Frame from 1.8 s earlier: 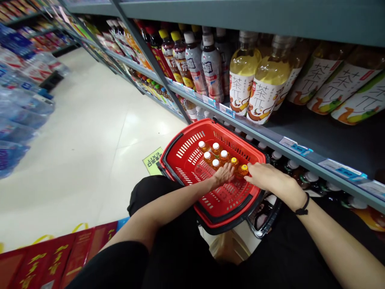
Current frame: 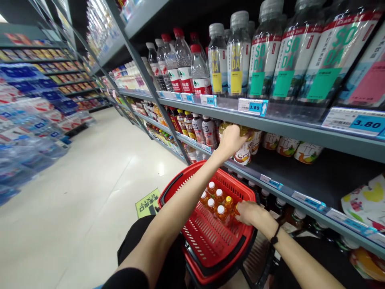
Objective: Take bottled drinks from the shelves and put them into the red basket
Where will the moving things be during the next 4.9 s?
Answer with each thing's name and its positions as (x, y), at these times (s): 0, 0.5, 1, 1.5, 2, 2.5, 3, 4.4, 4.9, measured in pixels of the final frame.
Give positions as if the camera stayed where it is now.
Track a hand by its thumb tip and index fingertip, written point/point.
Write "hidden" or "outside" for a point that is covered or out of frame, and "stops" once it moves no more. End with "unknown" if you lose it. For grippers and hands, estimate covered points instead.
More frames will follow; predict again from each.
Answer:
yellow tea bottle with white cap and illustrated white label: (244, 146) (243, 150) (216, 172) (201, 181) (195, 178) (193, 188) (189, 191) (190, 187) (200, 188)
left hand: (250, 132)/(243, 127) (251, 147)/(239, 135) (194, 159)/(193, 150) (168, 164)/(178, 161) (166, 167)/(167, 167) (171, 164)/(173, 167) (169, 161)/(176, 167) (173, 157)/(184, 158) (187, 162)/(184, 173)
right hand: (238, 218)/(238, 215) (234, 188)/(231, 190) (228, 173)/(221, 172) (220, 179)/(214, 185) (221, 176)/(213, 187) (217, 193)/(205, 198) (210, 200)/(198, 203) (215, 191)/(201, 203) (226, 189)/(210, 207)

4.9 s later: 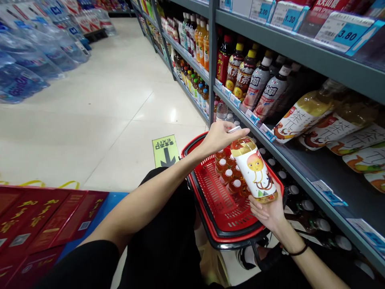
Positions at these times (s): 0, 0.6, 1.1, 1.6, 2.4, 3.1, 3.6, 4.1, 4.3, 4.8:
yellow tea bottle with white cap and illustrated white label: (253, 168) (262, 188) (256, 209) (249, 200) (252, 202) (238, 199) stops
yellow tea bottle with white cap and illustrated white label: (303, 115) (303, 115) (303, 115) (303, 115) (303, 115) (302, 116) (304, 117) (319, 144) (285, 156) (254, 168)
left hand: (250, 130)/(236, 141) (267, 188)/(258, 179) (254, 209)/(251, 204) (250, 202)/(249, 197) (253, 199)/(253, 194) (238, 195)/(238, 192) (239, 198)/(240, 194) (268, 167)/(267, 152) (279, 170)/(275, 130) (268, 168)/(258, 141)
right hand: (271, 178)/(249, 189) (263, 176)/(263, 174) (266, 183)/(266, 187) (265, 187)/(267, 194) (273, 175)/(270, 176) (285, 121)/(312, 122) (282, 126)/(303, 123) (285, 147)/(299, 141) (267, 171)/(276, 162) (269, 171)/(251, 168)

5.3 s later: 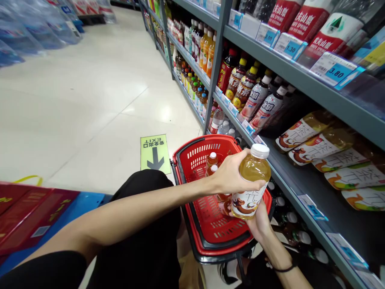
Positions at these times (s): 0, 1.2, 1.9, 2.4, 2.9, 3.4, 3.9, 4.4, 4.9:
yellow tea bottle with white cap and illustrated white label: (250, 183) (252, 183) (246, 176) (241, 175) (238, 179) (242, 187) (237, 196) (226, 204) (226, 206)
left hand: (266, 185)/(259, 162) (265, 190)/(257, 166) (248, 148)/(244, 146) (237, 131)/(246, 145) (248, 141)/(250, 150) (253, 153)/(250, 162) (247, 162)/(228, 163) (229, 181)/(213, 175) (227, 200)/(223, 197)
right hand: (252, 188)/(239, 190) (253, 185)/(241, 189) (259, 188)/(239, 196) (250, 196)/(238, 187) (230, 210)/(244, 197) (254, 188)/(241, 185) (241, 191)/(225, 191) (227, 188)/(214, 196) (229, 198)/(232, 206)

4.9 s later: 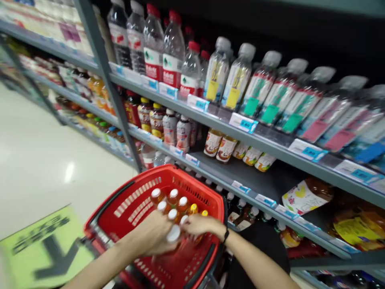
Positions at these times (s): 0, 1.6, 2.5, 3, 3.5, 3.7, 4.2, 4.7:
yellow tea bottle with white cap and illustrated white label: (174, 239) hidden (181, 253) stops
yellow tea bottle with white cap and illustrated white label: (227, 148) (227, 148) (229, 145) (224, 156) (180, 192) (175, 198) (180, 200) (180, 203)
right hand: (184, 227)/(188, 233) (205, 219)/(207, 223) (220, 151)/(230, 148) (214, 165)/(223, 156) (174, 221)/(183, 198) (169, 236)/(177, 212) (174, 238)/(180, 222) (173, 241)/(179, 227)

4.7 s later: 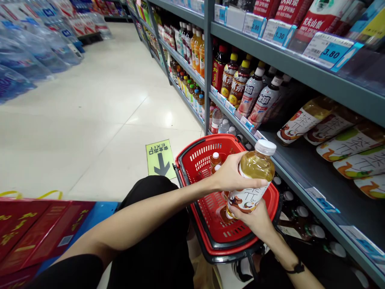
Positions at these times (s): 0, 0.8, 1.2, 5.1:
yellow tea bottle with white cap and illustrated white label: (251, 181) (258, 188) (258, 191) hidden
left hand: (269, 186)/(263, 166) (249, 154)/(245, 165) (247, 159)/(246, 169) unknown
right hand: (230, 206)/(235, 196) (269, 187)/(237, 197) (270, 187)/(238, 197) (255, 202)/(255, 186)

